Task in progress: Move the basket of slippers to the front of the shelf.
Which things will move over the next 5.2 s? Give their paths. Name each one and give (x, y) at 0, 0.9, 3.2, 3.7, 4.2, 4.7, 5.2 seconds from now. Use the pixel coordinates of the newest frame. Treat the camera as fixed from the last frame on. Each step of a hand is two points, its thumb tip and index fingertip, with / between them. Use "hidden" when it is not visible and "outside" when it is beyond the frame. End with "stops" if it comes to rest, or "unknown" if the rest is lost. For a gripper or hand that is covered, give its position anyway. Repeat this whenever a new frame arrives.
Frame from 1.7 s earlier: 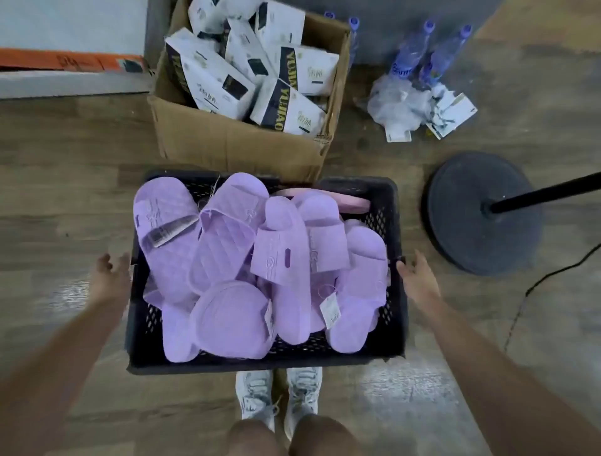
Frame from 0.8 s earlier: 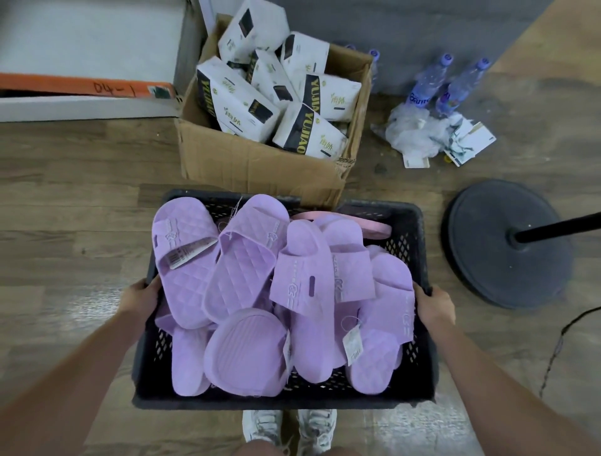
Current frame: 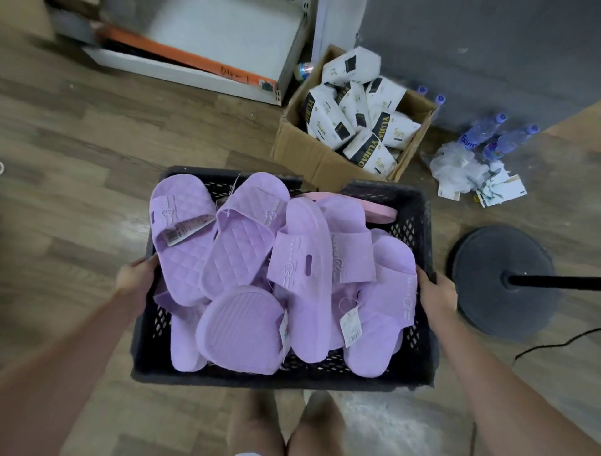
black plastic basket of slippers: (286, 280) outside outside outside outside outside outside
purple slipper: (242, 330) outside outside outside outside outside outside
purple slipper: (304, 276) (173, 443) outside outside outside outside outside
purple slipper: (348, 263) (192, 379) outside outside outside outside outside
purple slipper: (384, 304) (273, 378) outside outside outside outside outside
purple slipper: (184, 238) outside outside outside hidden hidden hidden
purple slipper: (243, 236) outside outside outside outside outside hidden
left hand: (160, 252)/(164, 264) outside outside unknown
right hand: (417, 265)/(417, 277) (262, 289)/(283, 307) outside outside outside outside outside

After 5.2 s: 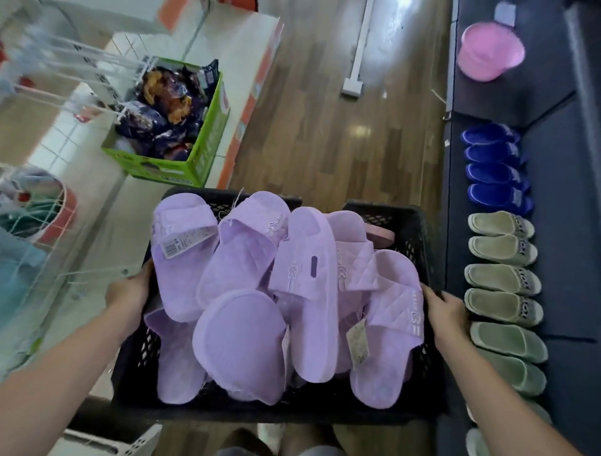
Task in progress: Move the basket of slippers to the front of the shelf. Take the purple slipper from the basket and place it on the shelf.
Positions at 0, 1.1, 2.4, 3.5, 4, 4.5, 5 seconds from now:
black plastic basket of slippers: (284, 307) (310, 75) (318, 68) stops
purple slipper: (241, 345) (282, 88) (291, 77) (301, 32) (300, 35) (298, 29) outside
purple slipper: (308, 291) (327, 78) (323, 75) (325, 33) (324, 33) (336, 29) outside
purple slipper: (353, 276) (358, 64) (343, 66) (331, 53) stops
purple slipper: (388, 326) (373, 69) (354, 66) stops
purple slipper: (184, 256) (252, 41) (278, 46) (285, 19) stops
purple slipper: (242, 251) (290, 46) (301, 51) (307, 15) stops
left hand: (157, 251)/(157, 279) (235, 28)/(228, 51) (270, 43)/(270, 51) (291, 3)/(286, 6) (298, 31)/(294, 30) (288, 25)/(290, 20) outside
right hand: (419, 284)/(418, 299) (399, 77)/(404, 94) (373, 77)/(373, 82) (351, 35)/(356, 38) (319, 23)/(333, 38) (339, 19)/(344, 29) outside

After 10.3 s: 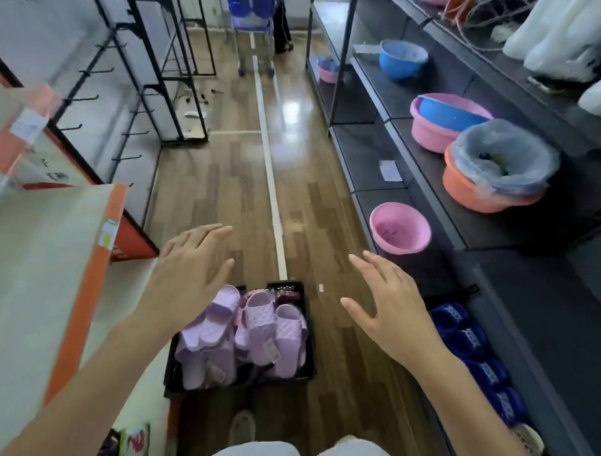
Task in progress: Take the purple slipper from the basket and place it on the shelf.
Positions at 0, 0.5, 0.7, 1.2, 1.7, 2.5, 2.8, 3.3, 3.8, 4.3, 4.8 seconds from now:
purple slipper: (261, 325) (261, 325) (261, 325) (261, 325) (259, 326) (240, 327) (229, 303) (188, 282) (285, 284) (583, 387) outside
purple slipper: (288, 339) (288, 339) (288, 339) (288, 339) (286, 338) (295, 334) (296, 310) (289, 283) (398, 329) outside outside
left hand: (230, 258)/(230, 232) (159, 296)/(165, 282) (193, 301)/(198, 288) (239, 322)/(236, 312) (258, 320)/(250, 318) (246, 315)/(230, 318) (229, 291)/(220, 284) (177, 260)/(188, 247) (284, 261)/(295, 241) outside outside
right hand: (340, 296)/(349, 253) (236, 302)/(243, 269) (250, 307)/(258, 283) (283, 323)/(289, 310) (285, 336)/(293, 337) (291, 328)/(308, 324) (291, 303)/(308, 296) (280, 276)/(302, 264) (400, 322)/(439, 308) outside outside

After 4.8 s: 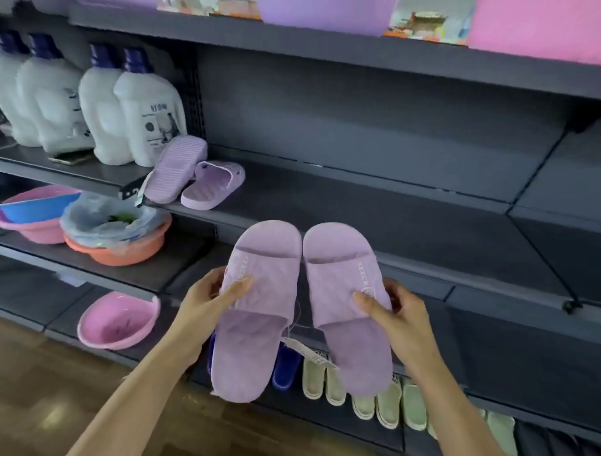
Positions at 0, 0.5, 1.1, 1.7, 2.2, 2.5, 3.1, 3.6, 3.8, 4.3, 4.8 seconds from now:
purple slipper: (256, 309) (259, 240) (263, 198) (265, 200) (261, 194) stops
purple slipper: (347, 307) (329, 249) (310, 208) (307, 210) (297, 208) stops
left hand: (255, 282)/(250, 265) (252, 207)/(258, 213) (259, 158)/(262, 170) (265, 184)/(264, 164) (242, 212)/(240, 183) (202, 275)/(196, 242) outside outside unknown
right hand: (347, 295)/(361, 282) (334, 230)/(343, 226) (319, 177)/(323, 180) (308, 195)/(322, 179) (291, 223)/(309, 199) (270, 283)/(284, 243) (70, 426)/(89, 364) outside outside outside outside

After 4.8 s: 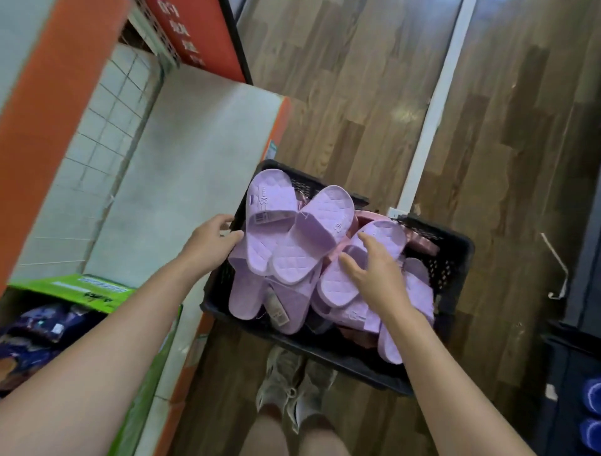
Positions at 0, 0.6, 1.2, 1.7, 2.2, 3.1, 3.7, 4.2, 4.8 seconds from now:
purple slipper: (269, 220) (270, 222) (240, 304) hidden hidden hidden hidden hidden hidden
purple slipper: (313, 234) (313, 237) (354, 342) outside hidden hidden hidden hidden hidden
left hand: (240, 232)/(233, 218) (264, 202)/(263, 209) (239, 262)/(232, 274) unknown
right hand: (338, 252)/(357, 230) (322, 228)/(333, 237) (357, 326)/(380, 301) outside unknown

